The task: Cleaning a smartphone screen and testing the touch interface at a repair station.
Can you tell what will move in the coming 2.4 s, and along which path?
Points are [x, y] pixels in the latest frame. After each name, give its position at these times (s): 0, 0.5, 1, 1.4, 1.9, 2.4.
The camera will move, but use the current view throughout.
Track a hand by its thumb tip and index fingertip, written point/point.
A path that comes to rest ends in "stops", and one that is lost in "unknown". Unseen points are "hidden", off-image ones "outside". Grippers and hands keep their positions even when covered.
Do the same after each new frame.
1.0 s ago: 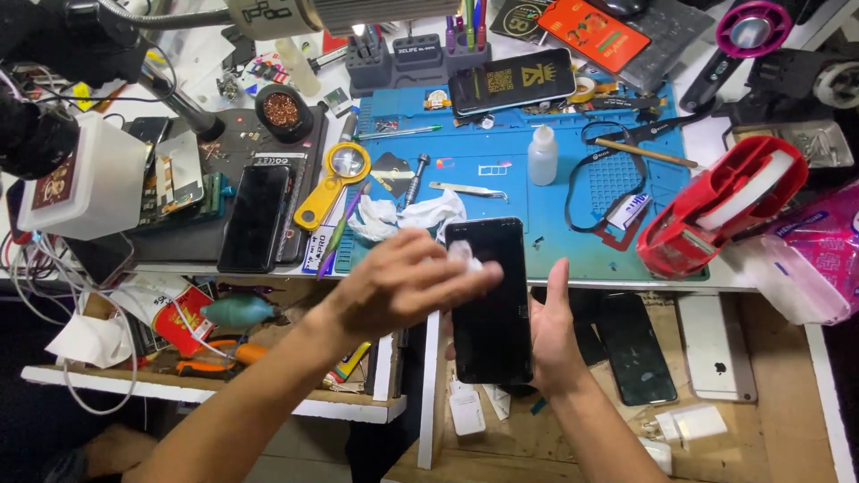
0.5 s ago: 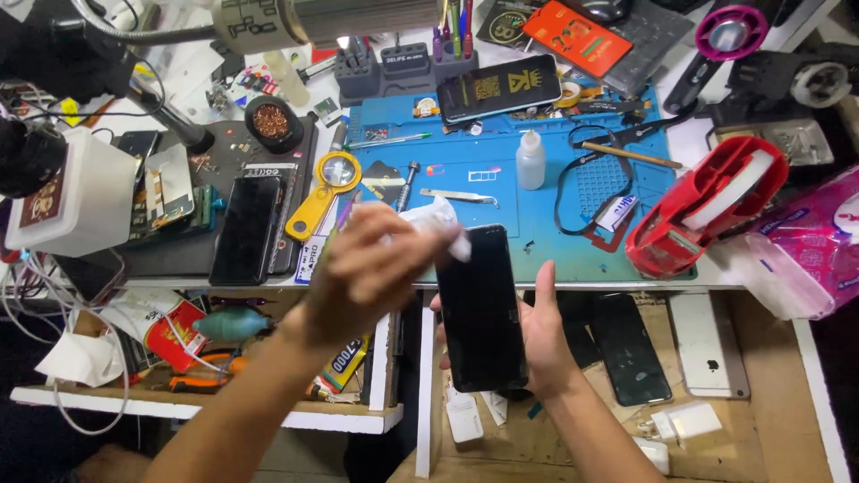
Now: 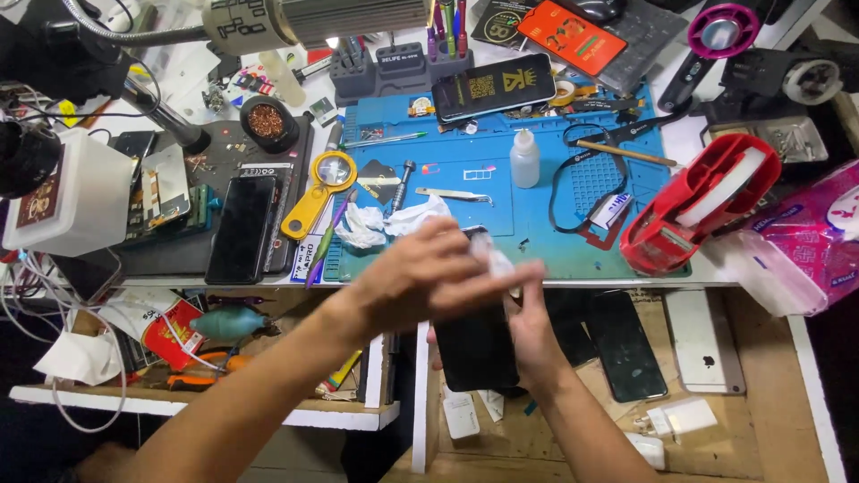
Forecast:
small white tissue wad: [491, 258] [484, 206] stops
left hand: [503, 278]/[528, 275] [468, 210]/[490, 162] [491, 265]/[500, 230] [484, 248]/[498, 230] [484, 254]/[495, 232] [496, 262]/[498, 220]
right hand: [545, 266]/[472, 279] [566, 261]/[465, 277] [547, 269]/[454, 286] [538, 273]/[447, 288] [536, 267]/[446, 284] [536, 265]/[441, 301]

